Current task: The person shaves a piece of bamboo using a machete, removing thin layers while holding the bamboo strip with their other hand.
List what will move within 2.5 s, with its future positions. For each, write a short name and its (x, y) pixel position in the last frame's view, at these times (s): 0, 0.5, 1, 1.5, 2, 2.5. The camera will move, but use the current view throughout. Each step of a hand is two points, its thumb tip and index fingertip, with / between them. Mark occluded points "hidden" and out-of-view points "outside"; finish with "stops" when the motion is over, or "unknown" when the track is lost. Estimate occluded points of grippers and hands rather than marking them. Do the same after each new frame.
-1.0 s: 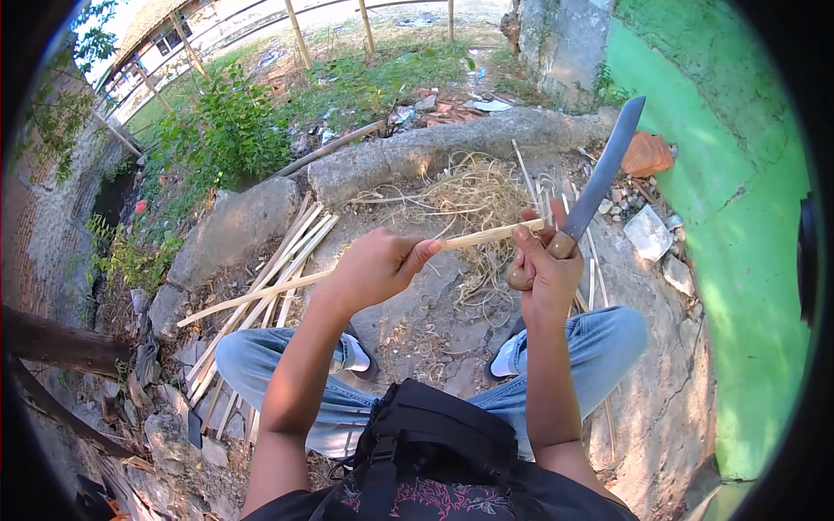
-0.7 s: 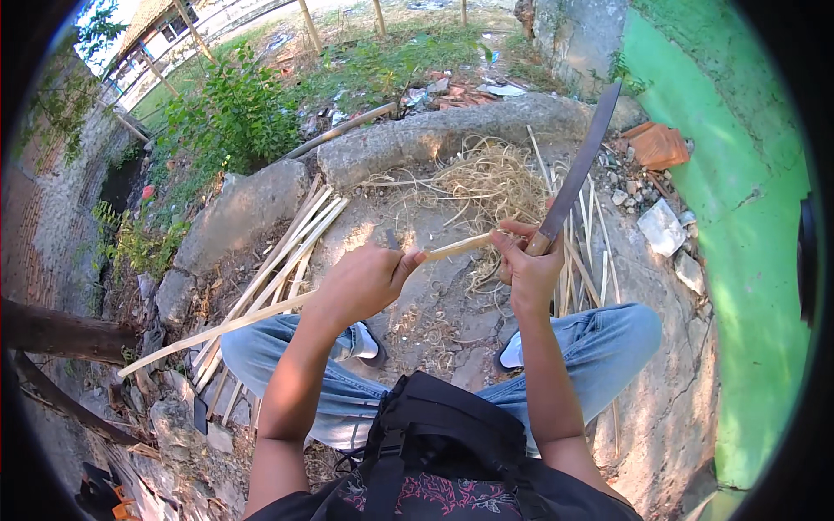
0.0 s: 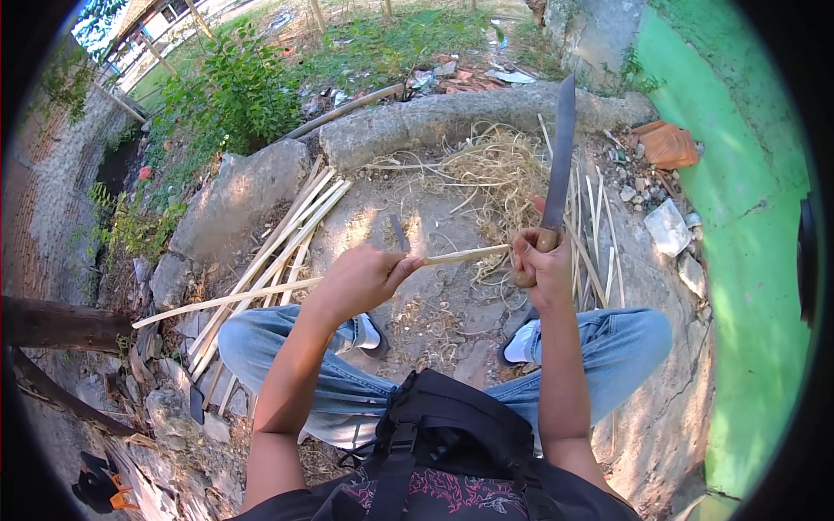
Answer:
long bamboo strip: (319, 280) (317, 268) (318, 181) (270, 241) (230, 234) (235, 213)
machete with wooden handle: (558, 182) (505, 203) (510, 222) (483, 217) (462, 248) (442, 265)
left hand: (419, 261)/(391, 274) (411, 266)/(399, 257) (187, 226)/(199, 203) (186, 209)/(214, 227) (233, 196)/(251, 224) (237, 195)/(257, 219)
right hand: (515, 234)/(535, 201) (486, 246)/(499, 227) (497, 243)/(498, 231) (472, 252)/(489, 235) (469, 262)/(473, 262) (450, 277)/(454, 270)

